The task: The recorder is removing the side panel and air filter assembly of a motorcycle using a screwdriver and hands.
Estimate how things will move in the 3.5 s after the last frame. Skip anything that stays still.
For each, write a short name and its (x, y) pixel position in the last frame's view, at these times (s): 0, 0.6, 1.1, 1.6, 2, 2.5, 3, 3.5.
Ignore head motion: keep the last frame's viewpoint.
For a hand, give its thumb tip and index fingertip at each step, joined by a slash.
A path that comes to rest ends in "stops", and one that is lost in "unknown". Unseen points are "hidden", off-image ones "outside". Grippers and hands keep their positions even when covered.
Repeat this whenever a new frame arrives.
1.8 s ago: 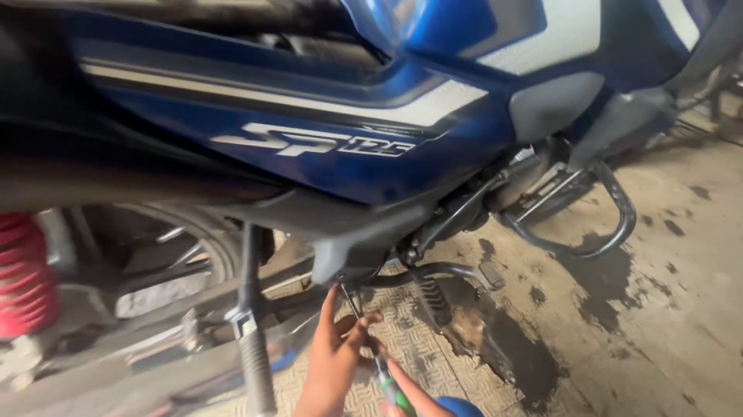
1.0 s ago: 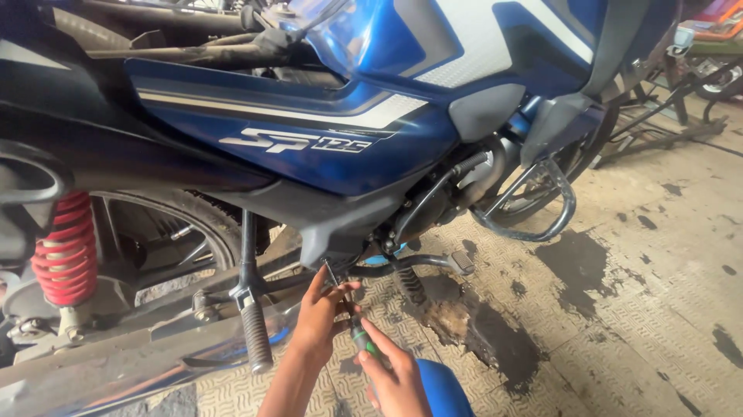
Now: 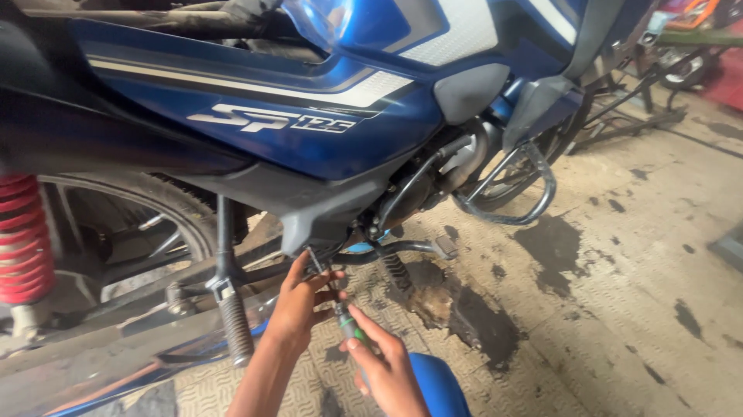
green and grey screwdriver: (344, 315) (340, 313) (342, 309) (355, 331) (355, 329) (362, 323) (353, 332) (362, 331)
left hand: (326, 276)/(311, 251) (322, 269)/(330, 267) (312, 259)/(326, 259) (332, 300)/(347, 300) (328, 288)/(349, 292) (328, 283)/(353, 289) (328, 282)/(347, 291) (326, 278)/(346, 286)
right hand: (353, 347)/(351, 309) (368, 327)/(337, 326) (359, 381)/(363, 357) (394, 378)/(402, 361) (393, 389)/(410, 364) (397, 376)/(396, 366) (396, 382)/(403, 368) (395, 385)/(404, 355)

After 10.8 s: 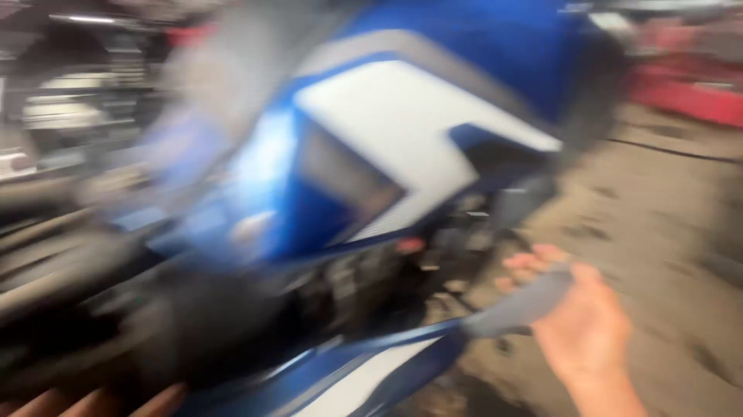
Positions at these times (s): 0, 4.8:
blue and grey SP125 side panel: (377, 371) outside
right hand: (572, 271)/(527, 261) outside

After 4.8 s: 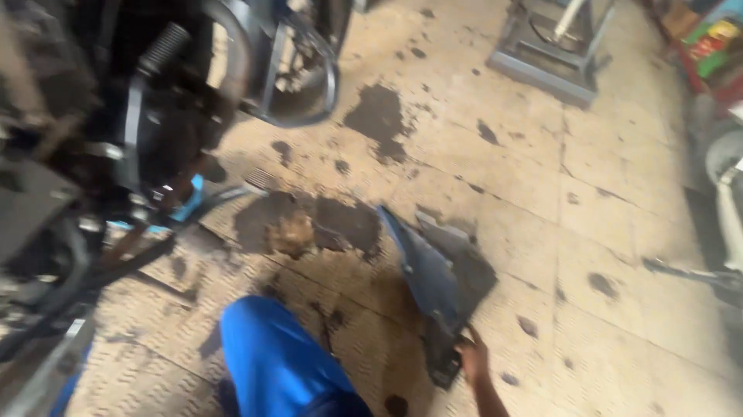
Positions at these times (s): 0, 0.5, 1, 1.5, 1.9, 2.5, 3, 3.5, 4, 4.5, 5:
green and grey screwdriver: hidden hidden (155, 244) outside outside outside outside outside outside outside outside
blue and grey SP125 side panel: (441, 284) (466, 294) hidden hidden hidden hidden hidden hidden hidden hidden hidden

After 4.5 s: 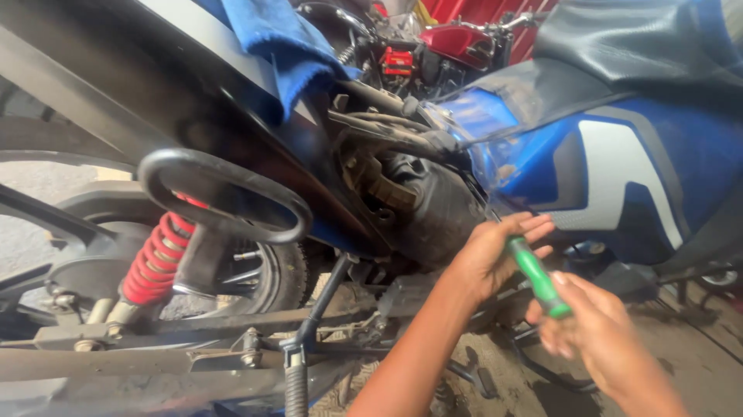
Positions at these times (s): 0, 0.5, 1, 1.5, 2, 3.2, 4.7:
green and grey screwdriver: (522, 255) (513, 249) (524, 258) (545, 272) (551, 274) (538, 258) (533, 259)
left hand: (529, 222)/(540, 223) (519, 223)/(537, 224) (540, 234)/(556, 246) (545, 246)/(551, 261) (556, 251)/(557, 261) (537, 237)/(529, 242) (529, 229)/(506, 228)
right hand: (554, 287)/(537, 281) (546, 279)/(532, 268) (543, 290)/(548, 267) (556, 300)/(567, 283) (560, 301)/(566, 275) (555, 303)/(577, 277) (550, 303)/(578, 278)

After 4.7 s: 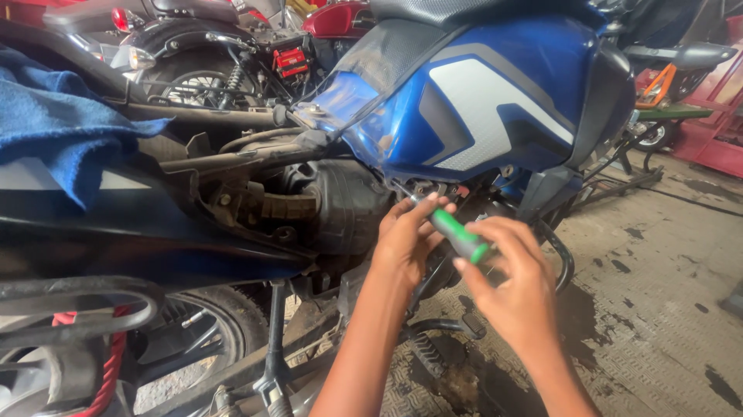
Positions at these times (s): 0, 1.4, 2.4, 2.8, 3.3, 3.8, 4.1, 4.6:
green and grey screwdriver: (442, 221) (451, 241) (390, 245) (382, 237) (370, 233) (364, 227) (367, 231) (371, 224)
left hand: (432, 195)/(420, 199) (427, 213)/(448, 212) (366, 225)/(377, 219) (356, 218)/(369, 214) (348, 209)/(361, 207) (343, 206)/(361, 213) (359, 203)/(369, 216) (363, 207)/(370, 208)
right hand: (462, 256)/(473, 226) (479, 292)/(497, 255) (414, 298)/(433, 265) (404, 290)/(423, 257) (402, 264)/(384, 257) (381, 255)/(370, 239) (372, 269)/(380, 213) (389, 274)/(385, 244)

